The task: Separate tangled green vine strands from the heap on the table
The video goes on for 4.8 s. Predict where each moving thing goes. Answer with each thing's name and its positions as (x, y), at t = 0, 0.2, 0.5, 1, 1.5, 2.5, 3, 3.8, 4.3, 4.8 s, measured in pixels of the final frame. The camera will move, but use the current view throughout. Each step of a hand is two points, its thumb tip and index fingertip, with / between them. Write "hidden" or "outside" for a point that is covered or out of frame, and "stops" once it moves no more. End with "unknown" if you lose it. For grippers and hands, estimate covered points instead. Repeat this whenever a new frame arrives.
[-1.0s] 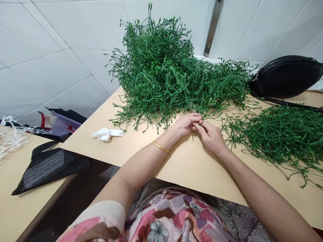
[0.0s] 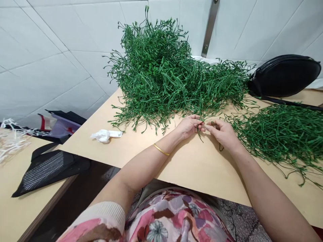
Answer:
green vine strand: (203, 126) (206, 126) (205, 123) (200, 126) (206, 124) (205, 126) (211, 131) (224, 133) hidden hidden
left hand: (204, 123)/(200, 119) (208, 127)/(203, 122) (205, 119)/(201, 119) (205, 124)/(200, 122) (203, 118)/(200, 119) (206, 124)/(202, 124) (207, 130)/(204, 128) (206, 124)/(202, 126) stops
right hand: (204, 126)/(207, 128) (205, 123)/(212, 125) (207, 122)/(212, 127) (203, 127)/(198, 126) (209, 124)/(206, 125) (209, 126)/(206, 125) (209, 126)/(208, 127) (240, 113)/(244, 100) (210, 125)/(205, 123) (211, 125)/(210, 124)

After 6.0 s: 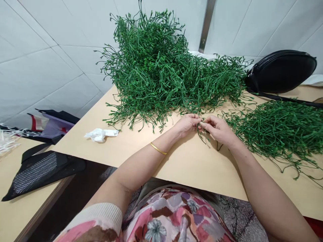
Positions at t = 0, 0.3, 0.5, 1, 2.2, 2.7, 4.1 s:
green vine strand: (201, 128) (201, 128) (202, 127) (201, 127) (197, 125) (196, 122) (200, 125)
right hand: (201, 125)/(203, 127) (202, 122)/(202, 127) (202, 122)/(203, 127) (201, 124)/(202, 129) (234, 112)/(233, 112) (200, 124)/(198, 122) (232, 112)/(232, 107)

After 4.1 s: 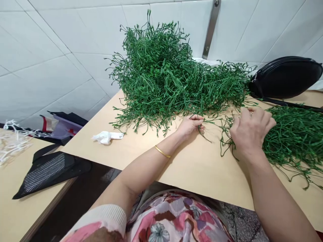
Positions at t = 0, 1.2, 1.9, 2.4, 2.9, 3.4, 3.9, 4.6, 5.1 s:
green vine strand: (203, 130) (201, 132) (204, 132) (210, 131) (215, 127) (209, 128) (207, 128) (230, 138) hidden
left hand: (205, 122)/(202, 119) (204, 133)/(206, 130) (208, 129)/(205, 130) (213, 130)/(205, 129) (210, 125)/(202, 127) (209, 127)/(204, 127) (209, 126)/(204, 130) (205, 121)/(208, 122) (205, 123)/(204, 125)
right hand: (235, 117)/(236, 112) (208, 130)/(205, 132) (208, 126)/(206, 130) (209, 124)/(213, 132) (217, 117)/(218, 122) (206, 130)/(202, 129) (207, 130)/(211, 135) (241, 115)/(251, 112) (219, 122)/(217, 124)

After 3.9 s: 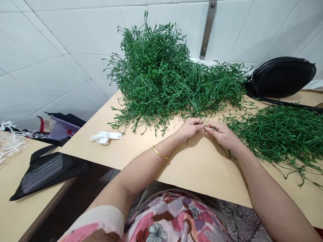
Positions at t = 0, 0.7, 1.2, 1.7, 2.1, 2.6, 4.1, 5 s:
green vine strand: (205, 128) (227, 136) hidden hidden hidden hidden hidden hidden
left hand: (207, 126)/(202, 130) (202, 120)/(206, 121) (202, 122)/(202, 125) (201, 123)/(202, 120) (201, 116)/(203, 119) (208, 131)/(206, 136) (204, 127)/(197, 126) (204, 122)/(198, 125)
right hand: (205, 129)/(208, 134) (238, 114)/(247, 111) (216, 121)/(214, 123) (211, 124)/(207, 124) (212, 124)/(206, 123) (207, 123)/(204, 117) (211, 124)/(206, 125) (208, 124)/(206, 125)

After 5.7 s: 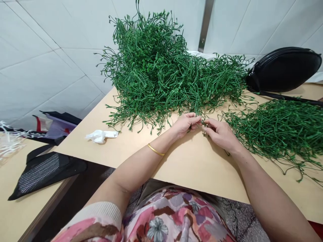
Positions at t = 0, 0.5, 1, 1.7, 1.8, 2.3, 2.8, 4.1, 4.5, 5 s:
left hand: (203, 119)/(197, 121) (203, 123)/(197, 121) (202, 126)/(199, 122) (205, 123)/(201, 119) (205, 124)/(202, 119) (203, 126)/(200, 123) (203, 129)/(198, 128) (205, 124)/(201, 130) (206, 118)/(201, 126) (202, 115)/(196, 120)
right hand: (204, 128)/(200, 127) (204, 125)/(203, 128) (202, 129)/(202, 130) (205, 125)/(203, 122) (205, 124)/(203, 122) (205, 122)/(206, 128) (201, 128)/(200, 126) (205, 125)/(203, 129) (207, 125)/(204, 127) (211, 120)/(208, 122)

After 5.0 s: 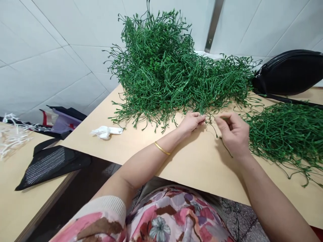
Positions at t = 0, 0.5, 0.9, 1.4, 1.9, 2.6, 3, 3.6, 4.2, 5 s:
looped green vine strand: (213, 126) (206, 123) (206, 124) (205, 125) (231, 132) hidden hidden hidden hidden hidden
green vine strand: hidden hidden hidden hidden (206, 115) (207, 120) (205, 119) (208, 122) (206, 120) (206, 119)
left hand: (207, 115)/(201, 120) (208, 117)/(200, 121) (207, 119)/(201, 121) (208, 118)/(200, 121) (205, 117)/(198, 120) (207, 123)/(202, 124) (205, 119)/(200, 118) (208, 122)/(202, 123) (206, 120)/(200, 121) (208, 118)/(202, 121)
right hand: (217, 120)/(214, 122) (206, 123)/(206, 121) (205, 121)/(207, 120) (203, 126)/(204, 132) (250, 112)/(249, 115) (213, 122)/(205, 118) (210, 122)/(204, 123) (211, 124)/(209, 126) (208, 125)/(204, 122) (205, 122)/(204, 124)

